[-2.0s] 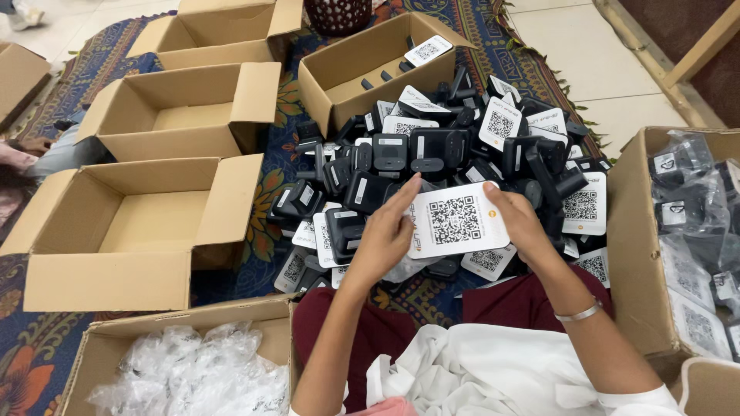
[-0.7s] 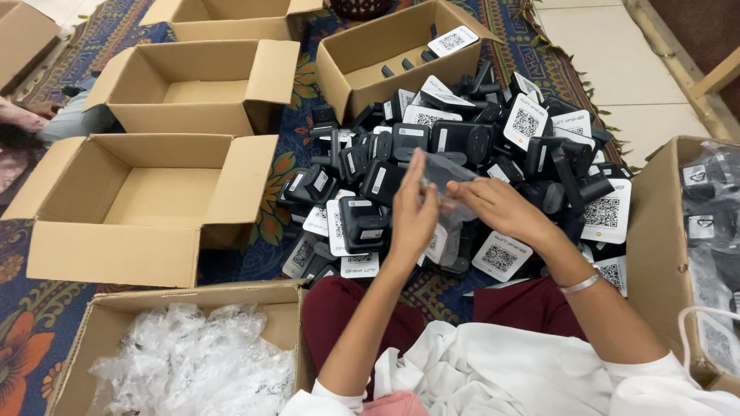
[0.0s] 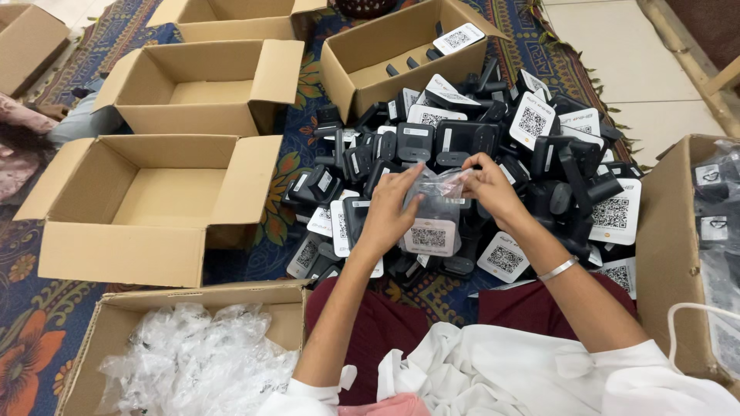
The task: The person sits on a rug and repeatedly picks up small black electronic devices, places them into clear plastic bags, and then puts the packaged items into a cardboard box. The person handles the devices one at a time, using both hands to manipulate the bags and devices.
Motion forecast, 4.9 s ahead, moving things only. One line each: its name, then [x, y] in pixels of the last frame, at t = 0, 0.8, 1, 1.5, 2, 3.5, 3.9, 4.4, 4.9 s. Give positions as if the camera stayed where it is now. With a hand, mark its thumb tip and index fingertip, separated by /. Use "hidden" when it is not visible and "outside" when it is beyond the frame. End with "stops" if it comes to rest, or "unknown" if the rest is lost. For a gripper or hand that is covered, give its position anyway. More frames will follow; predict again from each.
black device with white QR code face: [430, 231] [437, 232] [437, 231] [445, 224] [641, 180] outside outside stops
clear plastic bag: [432, 214] [439, 224] [440, 225] [444, 224] [631, 175] outside outside stops
left hand: [419, 202]/[419, 164] [440, 231]/[427, 194] [439, 232]/[426, 199] [436, 204]/[411, 207] [619, 191]/[595, 185] outside/[731, 295] [649, 229]/[660, 238] [289, 226]/[288, 216] [249, 316]/[239, 304]
right hand: [464, 174]/[463, 169] [432, 191]/[442, 170] [437, 198]/[436, 185] [486, 178]/[489, 197] [734, 154]/[629, 189] outside [681, 245]/[683, 180] [328, 249]/[318, 219] [291, 317]/[274, 309]

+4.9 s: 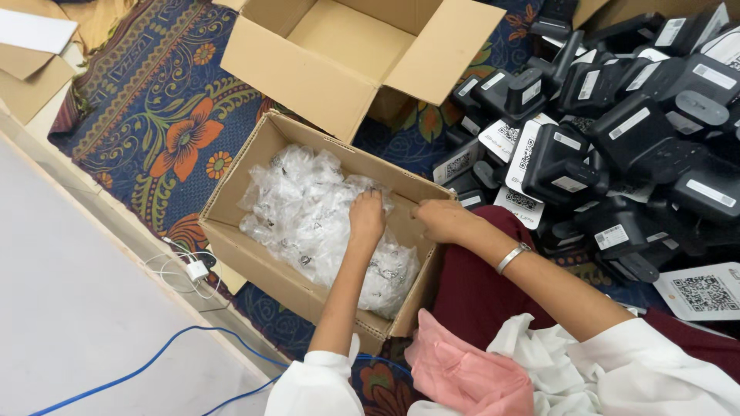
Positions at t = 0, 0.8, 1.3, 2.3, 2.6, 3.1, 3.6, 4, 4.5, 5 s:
black device with white QR code face: hidden [625, 261] [625, 261] [625, 261] [625, 261] [625, 261] [625, 261] [625, 261] [631, 261] [729, 288]
clear plastic bag: [368, 196] [470, 170] [681, 243] outside outside outside outside outside outside outside
left hand: [382, 208]/[378, 192] [449, 156]/[446, 156] [612, 153]/[615, 155] [728, 193]/[731, 156] [660, 174]/[694, 162] outside outside outside [701, 176]/outside [687, 160]/[713, 131]
right hand: [428, 235]/[414, 218] [497, 176]/[501, 133] outside outside outside outside outside [670, 290]/[687, 267] [625, 275]/[654, 262] outside

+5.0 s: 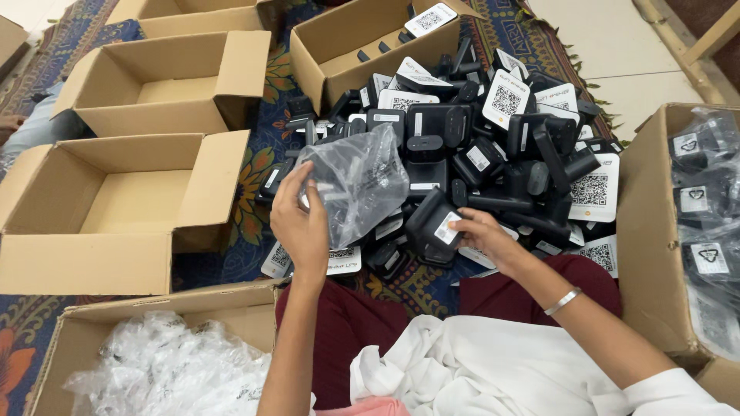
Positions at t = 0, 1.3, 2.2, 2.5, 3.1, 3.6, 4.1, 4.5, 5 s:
black device with white QR code face: [437, 228] [531, 249] [543, 211] [529, 245] [488, 256] [473, 258] [458, 257] [457, 264] [473, 258]
clear plastic bag: [356, 183] [463, 178] [449, 227] [447, 232] [444, 224] [454, 226] [448, 237] [447, 251] [461, 242]
left hand: [310, 185]/[309, 164] [448, 220]/[453, 188] [428, 203]/[439, 164] [448, 228]/[451, 190] [488, 237]/[493, 192] [465, 208]/[455, 170] [436, 229]/[428, 202] [434, 237]/[428, 210] [457, 235]/[456, 208]
right hand: [452, 224]/[446, 218] [512, 185]/[499, 210] [563, 174]/[531, 183] [519, 201]/[506, 219] [492, 216]/[484, 226] [471, 219]/[466, 217] [480, 205]/[501, 209] [464, 276]/[482, 225] [463, 235]/[460, 214]

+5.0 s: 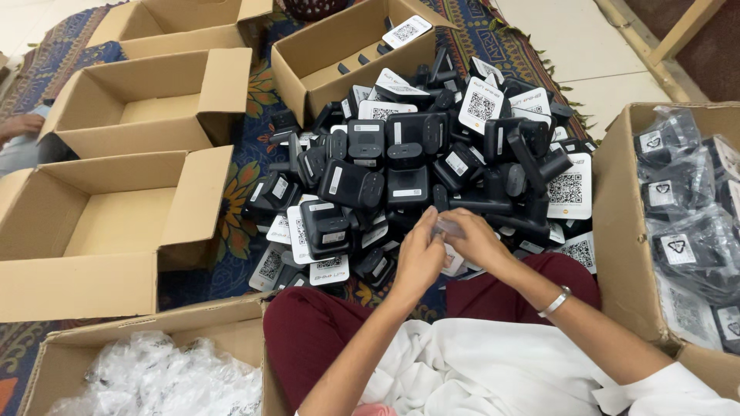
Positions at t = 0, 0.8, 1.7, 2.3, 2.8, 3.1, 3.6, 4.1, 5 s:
black device with white QR code face: [442, 254] [425, 245] [430, 254] [430, 252] [429, 245] [444, 210] [542, 195] [716, 222] [699, 313]
clear plastic bag: [442, 243] [422, 234] [433, 244] [430, 248] [425, 251] [441, 222] [540, 211] [696, 231] [701, 308]
left hand: [436, 235]/[435, 209] [403, 221]/[412, 194] [434, 253]/[425, 232] [432, 250]/[421, 223] [420, 223]/[407, 220] [414, 190]/[420, 200] [497, 172]/[507, 182] [671, 172]/[669, 187] [707, 275]/[677, 285]
right hand: [444, 235]/[440, 215] [434, 218]/[425, 208] [441, 212]/[451, 195] [435, 262]/[428, 207] [436, 225]/[443, 191] [474, 223]/[479, 202] [591, 220]/[578, 195] outside/[733, 212] [713, 299]/outside

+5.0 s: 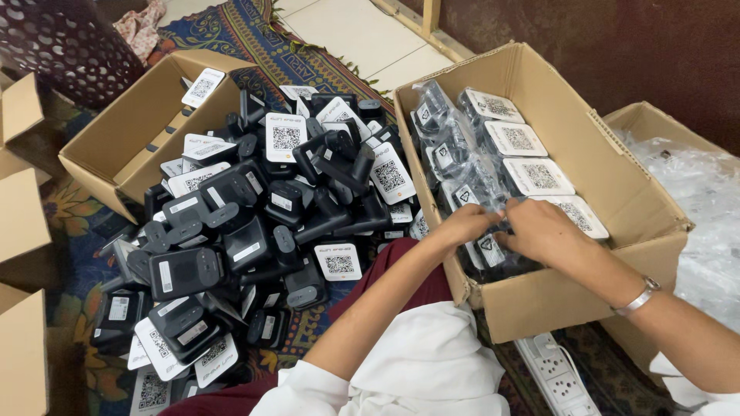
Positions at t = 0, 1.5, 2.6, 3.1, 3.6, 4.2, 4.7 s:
clear plastic bag: hidden outside outside [169, 327] [249, 295] [265, 315] [209, 286]
left hand: [500, 212]/[492, 227] outside outside [117, 332]/[122, 318] [205, 302]/[199, 289] [230, 305]/[247, 294] [197, 306]/[207, 297]
right hand: [499, 237]/[517, 217] outside outside [164, 288]/[164, 283] [241, 241]/[244, 245] [224, 289]/[220, 277] [233, 277]/[247, 269]

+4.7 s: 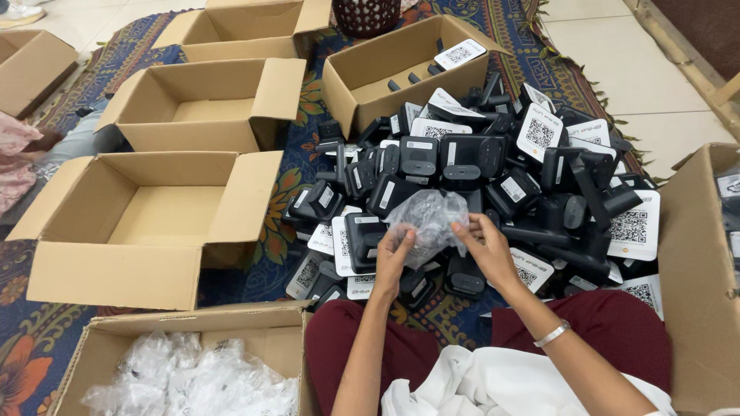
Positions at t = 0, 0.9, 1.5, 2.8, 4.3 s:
clear plastic bag: [428, 223] [436, 243] [453, 248] [348, 207] [394, 211]
black device with white QR code face: [416, 288] [416, 288] [416, 288] [416, 288] [445, 251]
left hand: [412, 233]/[416, 231] [380, 226]/[386, 224] [385, 229]/[387, 246] [313, 223]/[314, 199] [433, 238]/[419, 220]
right hand: [457, 227]/[462, 227] [503, 223]/[489, 226] [516, 226]/[508, 202] [435, 261]/[426, 257] [474, 276]/[478, 233]

